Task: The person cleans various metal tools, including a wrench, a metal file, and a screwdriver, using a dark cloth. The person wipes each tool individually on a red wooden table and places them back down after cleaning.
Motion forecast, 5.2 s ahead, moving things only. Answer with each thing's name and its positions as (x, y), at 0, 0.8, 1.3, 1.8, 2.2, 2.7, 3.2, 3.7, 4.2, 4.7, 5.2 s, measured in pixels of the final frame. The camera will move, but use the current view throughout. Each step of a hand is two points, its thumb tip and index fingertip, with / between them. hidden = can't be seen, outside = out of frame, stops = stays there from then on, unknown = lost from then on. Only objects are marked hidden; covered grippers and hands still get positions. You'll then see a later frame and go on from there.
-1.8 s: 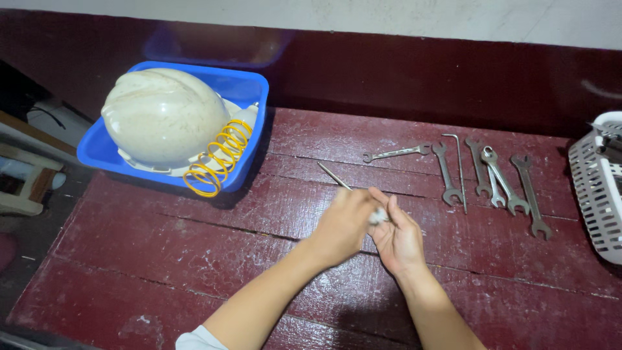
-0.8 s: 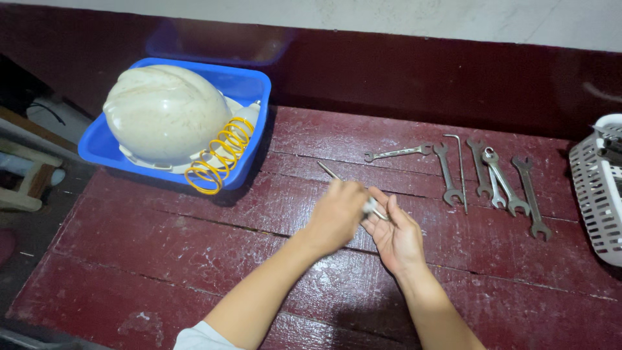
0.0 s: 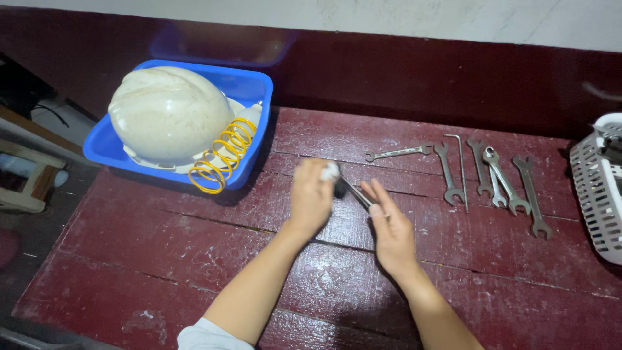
large L-shaped hex key: (358, 192) (345, 192) (351, 203) (357, 205) (359, 212) (364, 213) (352, 203) (353, 204) (353, 206) (360, 217) (370, 208)
black and white cloth: (333, 175) (360, 205) (342, 186) (344, 185) (348, 192) (354, 194) (384, 230) (391, 235) (390, 234) (346, 198) (354, 198)
left hand: (330, 180)/(332, 168) (351, 204)/(354, 193) (341, 191)/(340, 179) (342, 189)/(340, 176) (347, 196)/(347, 181) (356, 203)/(360, 196) (368, 223)/(375, 215) (374, 230)/(381, 221) (375, 232)/(381, 224) (337, 202)/(344, 191) (357, 206)/(358, 194)
right hand: (376, 209)/(370, 184) (362, 224)/(370, 223) (356, 226)/(373, 223) (384, 241)/(382, 226) (377, 271)/(379, 244) (377, 275)/(379, 248) (381, 273)/(381, 250) (383, 272)/(382, 251) (383, 273)/(382, 253) (393, 261)/(395, 237) (394, 237)/(399, 228)

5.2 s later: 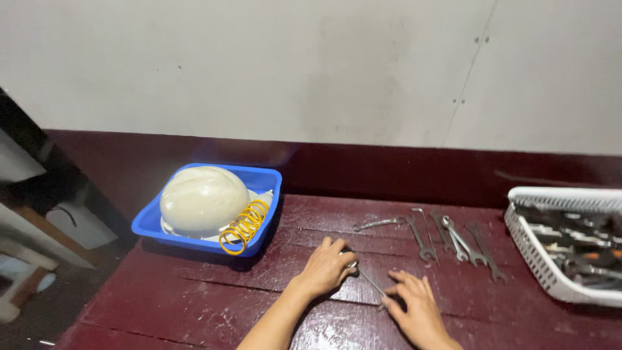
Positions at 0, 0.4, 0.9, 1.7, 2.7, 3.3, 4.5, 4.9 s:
large L-shaped hex key: (363, 275) (371, 273) (383, 270) (384, 285) (375, 278) (376, 273) (372, 317) (384, 340)
black and white cloth: (351, 262) (361, 272) (373, 280) (381, 267) (363, 263) (375, 277) (378, 292) (393, 319)
left hand: (354, 269)/(354, 260) (363, 276)/(366, 267) (376, 286)/(376, 277) (380, 263)/(381, 256) (371, 258)/(373, 257) (374, 263)/(377, 261) (386, 282)/(390, 286) (409, 313)/(413, 312)
right hand: (386, 299)/(389, 292) (390, 299)/(396, 295) (409, 270)/(392, 267) (387, 292)/(381, 296) (383, 294)/(374, 295) (383, 295)/(376, 307) (407, 281)/(385, 281) (413, 281)/(400, 288)

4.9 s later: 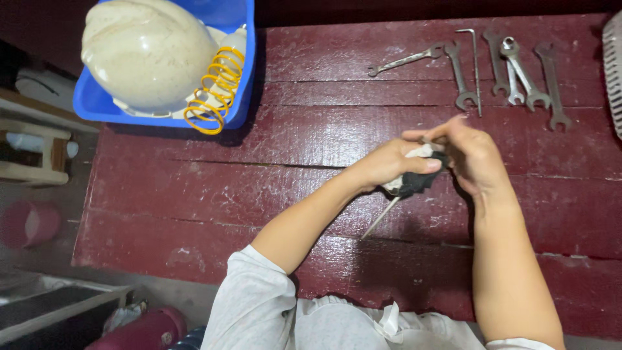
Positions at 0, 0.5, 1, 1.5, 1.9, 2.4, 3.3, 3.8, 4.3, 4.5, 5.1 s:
large L-shaped hex key: (400, 195) (425, 144) (417, 130) (411, 127) (397, 122) (400, 116) (404, 114) (397, 114) (399, 123) (392, 118) (450, 115)
black and white cloth: (413, 173) (380, 148) (425, 129) (419, 122) (435, 133) (435, 126) (405, 102) (410, 108) (411, 125) (393, 112) (424, 135)
left hand: (436, 166)/(440, 161) (390, 132)/(391, 133) (411, 129)/(421, 109) (410, 126)/(419, 104) (422, 140)/(433, 111) (424, 137)/(432, 103) (398, 107)/(407, 83) (408, 111)/(409, 91) (398, 132)/(406, 103) (387, 124)/(391, 90) (425, 145)/(422, 130)
right hand: (447, 127)/(427, 137) (489, 113)/(478, 117) (455, 116)/(450, 120) (448, 118)/(433, 115) (445, 117)/(430, 115) (445, 111)/(431, 109) (452, 109)/(436, 107) (444, 111)/(432, 104) (436, 113)/(426, 106) (441, 113)/(434, 105) (471, 112)/(442, 109)

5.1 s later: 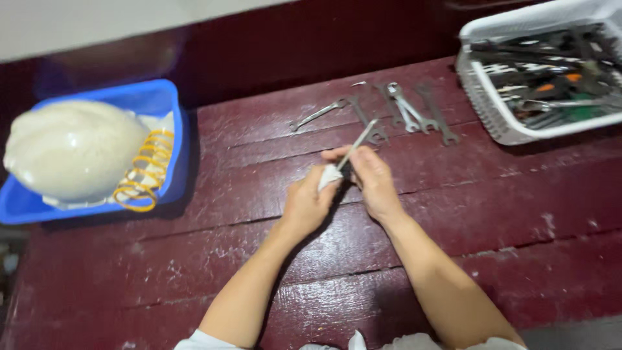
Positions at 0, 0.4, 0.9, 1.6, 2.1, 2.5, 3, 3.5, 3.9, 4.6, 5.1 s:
large L-shaped hex key: (347, 157) (381, 157) (324, 191) (323, 198) (320, 198) (321, 201) (318, 206) (314, 211) stops
black and white cloth: (333, 175) (313, 171) (308, 171) (298, 171) (301, 171) (294, 169) (289, 167) (287, 168) (288, 168) (293, 169) (296, 171)
long silver combination wrench: (318, 115) (318, 115) (318, 115) (318, 115) (318, 115) (318, 115) (318, 115) (310, 140) (304, 149) stops
dark open-end wrench: (364, 117) (364, 117) (364, 117) (364, 117) (364, 117) (364, 117) (351, 115) (346, 114) (326, 134) stops
thin L-shaped hex key: (379, 116) (379, 116) (379, 116) (379, 116) (379, 116) (379, 116) (379, 116) (379, 116) (373, 107) (350, 119) (339, 132)
short dark open-end wrench: (390, 104) (390, 104) (390, 104) (390, 104) (390, 104) (390, 104) (390, 104) (390, 104) (390, 104) (370, 114) (359, 122)
grey steel open-end wrench: (412, 109) (412, 109) (412, 109) (412, 109) (412, 109) (412, 109) (412, 109) (412, 109) (412, 109) (412, 109) (402, 130)
left hand: (336, 182)/(332, 171) (301, 161)/(318, 163) (306, 161)/(313, 163) (287, 155)/(304, 160) (295, 157)/(307, 162) (293, 157)/(303, 158) (285, 154)/(295, 158) (282, 155)/(295, 156) (284, 155)/(297, 158) (290, 157)/(301, 160) (294, 159)/(304, 162)
right hand: (358, 151)/(340, 152) (380, 145)/(364, 151) (324, 192)/(316, 194) (322, 197)/(312, 199) (321, 198)/(311, 199) (344, 172)/(339, 168) (323, 155)/(326, 130) (317, 157)/(323, 132) (346, 139)/(362, 120) (357, 135)/(372, 120) (402, 127)/(409, 121)

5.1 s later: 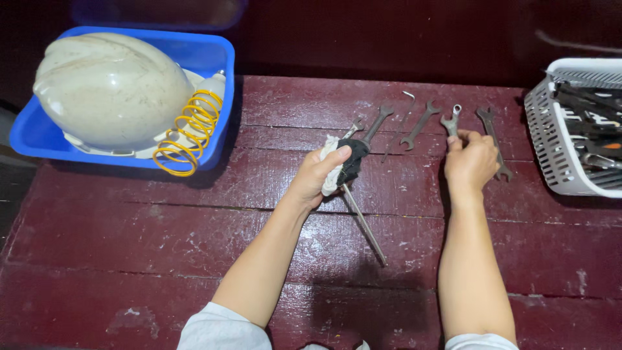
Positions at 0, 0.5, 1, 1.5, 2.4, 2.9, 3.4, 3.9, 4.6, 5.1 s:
large L-shaped hex key: (356, 210) (355, 209) (356, 209) (367, 193) (371, 186) (374, 186) (378, 184) (378, 184) (356, 167) (370, 172)
black and white cloth: (343, 163) (344, 164) (343, 162) (339, 155) (343, 155) (346, 148) (366, 174) (369, 178) (355, 168) (348, 159)
small shiny combination wrench: (455, 122) (450, 129) (428, 138) stops
grey steel open-end wrench: (454, 142) (412, 144) stops
long dark open-end wrench: (494, 142) (494, 142) (455, 128) (454, 139) stops
left hand: (346, 150)/(352, 155) (348, 154)/(354, 156) (347, 152)/(353, 156) (342, 144)/(347, 145) (336, 146)/(350, 152) (345, 151)/(360, 155) (371, 170)/(374, 173) (375, 174)/(377, 175) (361, 177)/(361, 158) (335, 156)/(338, 144)
right hand: (452, 139)/(461, 134) (442, 132)/(446, 126) (441, 130)/(458, 123) (373, 201)/(361, 193) (379, 199)/(367, 186) (381, 197)/(368, 192) (381, 196)/(372, 206) (382, 195)/(374, 208) (419, 180)/(389, 162) (403, 184)/(382, 172)

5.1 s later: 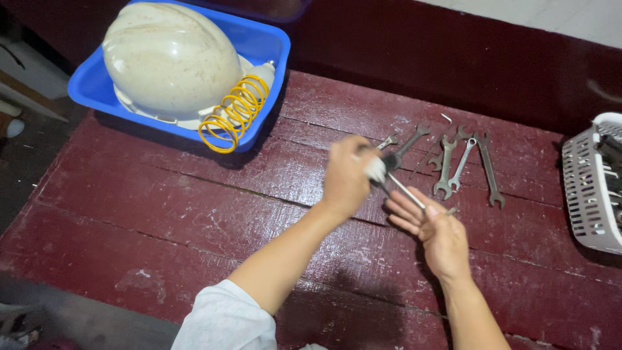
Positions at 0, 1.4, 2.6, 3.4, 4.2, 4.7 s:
large L-shaped hex key: (399, 186) (385, 193) (389, 184) (386, 194) (393, 185) (391, 185)
black and white cloth: (381, 168) (370, 164) (386, 184) (374, 167) (389, 188) (387, 188)
left hand: (369, 164)/(375, 152) (379, 161)/(381, 163) (396, 182)/(394, 183) (382, 164)/(383, 164) (399, 187)/(397, 187) (398, 187)/(398, 186)
right hand: (433, 204)/(412, 188) (396, 215)/(383, 205) (396, 215)/(382, 207) (392, 217)/(377, 210) (394, 213)/(383, 218) (393, 215)/(381, 218)

